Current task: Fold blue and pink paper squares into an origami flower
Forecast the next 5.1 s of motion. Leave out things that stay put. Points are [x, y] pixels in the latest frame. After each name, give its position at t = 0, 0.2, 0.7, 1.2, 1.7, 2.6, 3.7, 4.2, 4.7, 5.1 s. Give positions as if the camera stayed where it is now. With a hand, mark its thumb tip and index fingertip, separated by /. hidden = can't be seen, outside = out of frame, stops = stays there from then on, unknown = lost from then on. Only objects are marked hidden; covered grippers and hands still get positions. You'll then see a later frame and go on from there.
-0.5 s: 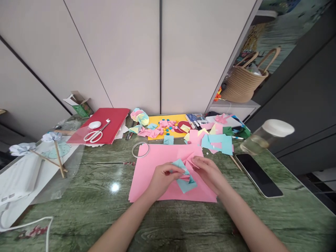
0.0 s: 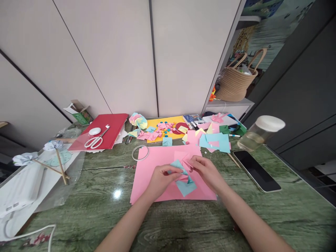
blue and pink origami assembly: [183, 178] [182, 178] [181, 174] [182, 177] [184, 179] [183, 178] [182, 179] [178, 173] [179, 176] [182, 179]
left hand: [181, 174]/[182, 173] [180, 174]/[181, 172] [179, 173]/[181, 174] [181, 177]/[185, 179] [183, 180]/[185, 183] [182, 179]/[184, 178] [182, 177]/[183, 171] [176, 172]/[177, 168] [176, 175]/[177, 174] [180, 178]/[180, 176]
right hand: [190, 161]/[193, 168] [190, 164]/[188, 162] [191, 162]/[190, 161] [189, 175]/[184, 175] [187, 178]/[186, 179] [187, 176]/[186, 177] [218, 146]/[219, 140] [192, 162]/[190, 159] [194, 160]/[192, 161] [191, 166]/[188, 166]

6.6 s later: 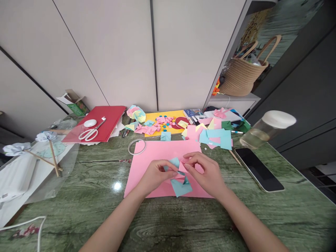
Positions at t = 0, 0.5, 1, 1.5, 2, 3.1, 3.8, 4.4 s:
blue and pink origami assembly: [179, 177] [179, 179] [180, 179] [178, 182] [178, 184] [177, 181] [177, 184] [177, 184]
folded pink paper square: [184, 165] [185, 167] [185, 167] [183, 167] [183, 168] [183, 167] [184, 172] [183, 167]
right hand: [188, 165]/[188, 167] [188, 165]/[184, 164] [187, 166]/[183, 164] [189, 170]/[184, 164] [188, 171]/[184, 166] [191, 169]/[187, 167] [191, 176]/[186, 171] [188, 174]/[184, 168]

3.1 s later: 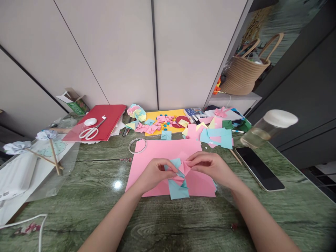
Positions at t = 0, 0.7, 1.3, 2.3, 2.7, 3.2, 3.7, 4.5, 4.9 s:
folded pink paper square: [184, 166] [185, 170] [184, 166] [184, 167] [182, 165] [183, 165] [183, 167] [182, 157] [182, 158]
right hand: [192, 168]/[188, 166] [192, 175]/[187, 170] [189, 173]/[185, 167] [188, 172]/[184, 166] [186, 169]/[179, 165] [187, 165]/[181, 167] [185, 167]/[180, 167] [185, 161]/[185, 154] [185, 160]/[192, 170]

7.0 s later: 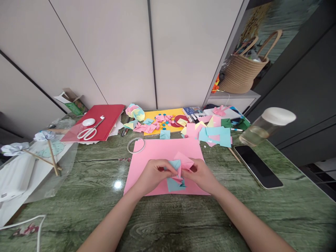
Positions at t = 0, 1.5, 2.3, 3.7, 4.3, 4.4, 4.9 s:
blue and pink origami assembly: [175, 177] [176, 178] [174, 176] [170, 176] [173, 171] stops
folded pink paper square: [183, 162] [182, 160] [180, 159] [175, 159] [166, 155] stops
left hand: [175, 174]/[177, 175] [176, 173]/[176, 173] [175, 171]/[175, 170] [175, 168]/[171, 156] [171, 162]/[168, 158] [172, 163]/[169, 159] [172, 165]/[170, 159]
right hand: [179, 171]/[178, 172] [179, 168]/[178, 170] [178, 165]/[182, 171] [175, 169]/[180, 174] [178, 168]/[176, 163] stops

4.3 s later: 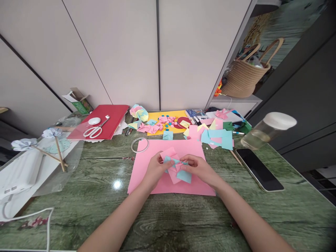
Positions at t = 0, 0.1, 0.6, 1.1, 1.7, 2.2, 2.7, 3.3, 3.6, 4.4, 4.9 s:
left hand: [175, 162]/[172, 157] [176, 163]/[173, 158] [176, 164]/[173, 159] [181, 168]/[177, 164] [180, 166]/[175, 162] [182, 170]/[176, 168] [181, 168]/[172, 174] [177, 164]/[166, 171] [180, 165]/[166, 171] [177, 167]/[171, 172] [174, 161]/[175, 161]
right hand: [181, 168]/[180, 163] [181, 167]/[180, 163] [184, 170]/[180, 165] [183, 171]/[182, 170] [182, 172]/[181, 169] [182, 176]/[187, 173] [181, 172]/[186, 171] [178, 167]/[182, 169] [179, 170]/[183, 169] [178, 169]/[185, 170] [179, 167]/[183, 169]

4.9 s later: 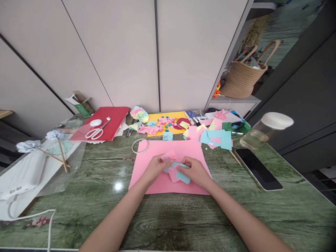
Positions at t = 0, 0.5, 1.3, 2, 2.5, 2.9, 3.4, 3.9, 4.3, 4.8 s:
blue and pink origami assembly: [176, 173] [174, 179] [171, 185] [173, 174] [176, 163] [176, 163] [174, 172] [172, 181] stops
folded pink paper square: [170, 156] [169, 162] [171, 164] [176, 158] [187, 153] [186, 153] [179, 157] [176, 163] stops
left hand: [173, 161]/[174, 161] [174, 164]/[171, 169] [173, 164]/[169, 169] [172, 160]/[172, 159] [175, 171]/[175, 158] [172, 159]/[175, 159] [168, 156]/[169, 161] [171, 159]/[171, 163] [172, 160]/[170, 165] [172, 160]/[170, 166]
right hand: [178, 167]/[182, 169] [188, 156]/[188, 162] [178, 164]/[180, 166] [182, 159]/[185, 164] [189, 153]/[190, 158] [189, 153]/[190, 158] [184, 157]/[188, 162] [180, 164]/[183, 167] stops

